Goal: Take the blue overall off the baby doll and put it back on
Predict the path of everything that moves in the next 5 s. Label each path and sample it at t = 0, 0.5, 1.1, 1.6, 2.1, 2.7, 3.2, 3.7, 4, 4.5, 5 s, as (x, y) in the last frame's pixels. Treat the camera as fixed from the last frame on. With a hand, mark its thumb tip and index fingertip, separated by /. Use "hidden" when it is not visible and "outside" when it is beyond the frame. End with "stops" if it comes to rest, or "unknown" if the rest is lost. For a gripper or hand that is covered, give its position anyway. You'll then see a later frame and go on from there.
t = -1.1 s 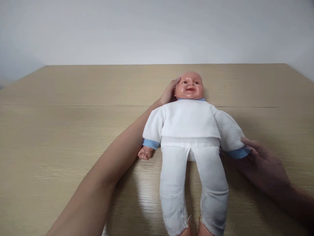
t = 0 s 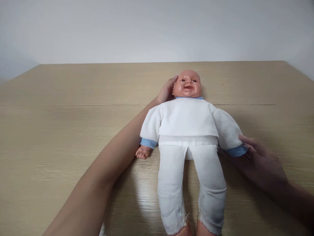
baby doll in white clothes: (188, 134) (188, 134) (188, 134) (188, 133) (188, 133) (188, 133) (187, 133) (186, 126) stops
left hand: (177, 73)/(187, 75) (179, 74)/(189, 77) (177, 74)/(186, 78) (178, 72)/(187, 77) (177, 72)/(186, 76) (178, 73)/(186, 78) (164, 74)/(173, 78) (152, 96)/(160, 95) (142, 114)/(147, 113) outside outside
right hand: (231, 151)/(234, 144) (229, 154)/(235, 144) (224, 140)/(221, 138) (221, 136)/(219, 136) (222, 136)/(226, 146) (223, 139)/(227, 136) (224, 137)/(228, 133) (225, 133)/(227, 134) (240, 153)/(240, 138) outside (225, 226)/(220, 218)

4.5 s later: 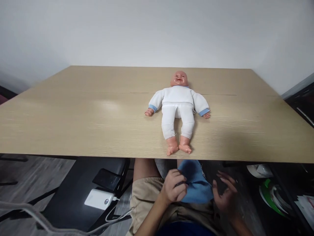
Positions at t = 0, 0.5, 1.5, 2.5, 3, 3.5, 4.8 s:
blue overall with elephant bib: (195, 184) (193, 183) (190, 109) (194, 76) (188, 79) (195, 87) (177, 81)
left hand: (186, 189)/(190, 190) (185, 191)/(185, 188) (197, 87)/(193, 87) unknown
right hand: (213, 182)/(219, 180) (203, 174)/(202, 176) (205, 90)/(220, 91) (210, 60)/(215, 62) (199, 94)/(194, 90) unknown

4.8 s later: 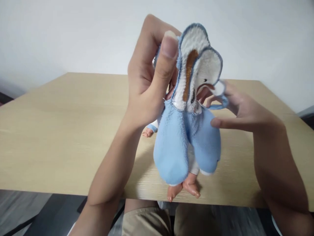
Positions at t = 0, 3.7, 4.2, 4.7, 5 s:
blue overall with elephant bib: (190, 118) hidden (211, 96) (206, 110) (190, 160)

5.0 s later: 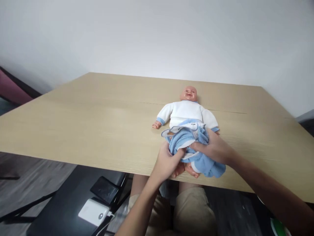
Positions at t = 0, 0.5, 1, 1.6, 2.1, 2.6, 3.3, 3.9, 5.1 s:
blue overall with elephant bib: (191, 144) (189, 144) (188, 142) (180, 154) (178, 154) (178, 154) (181, 147) (183, 146) (192, 150)
left hand: (186, 145)/(182, 142) (180, 145)/(180, 142) (178, 145)/(178, 140) (173, 159)/(173, 154) (170, 159)/(167, 163) (169, 158)/(168, 166) (169, 148)/(168, 137) (169, 143)/(172, 142) (200, 138)/(190, 134)
right hand: (187, 143)/(187, 139) (184, 141)/(181, 136) (185, 141)/(185, 140) (179, 155)/(180, 154) (177, 154)/(179, 149) (177, 157)/(178, 144) (183, 154)/(178, 133) (184, 151)/(182, 137) (199, 137)/(204, 142)

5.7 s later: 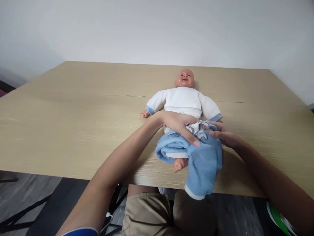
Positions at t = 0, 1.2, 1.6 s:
left hand: (198, 149)/(201, 142) (189, 159)/(194, 153) (197, 148)/(196, 146)
right hand: (207, 133)/(201, 131) (211, 132)/(202, 133) (220, 164)/(197, 149)

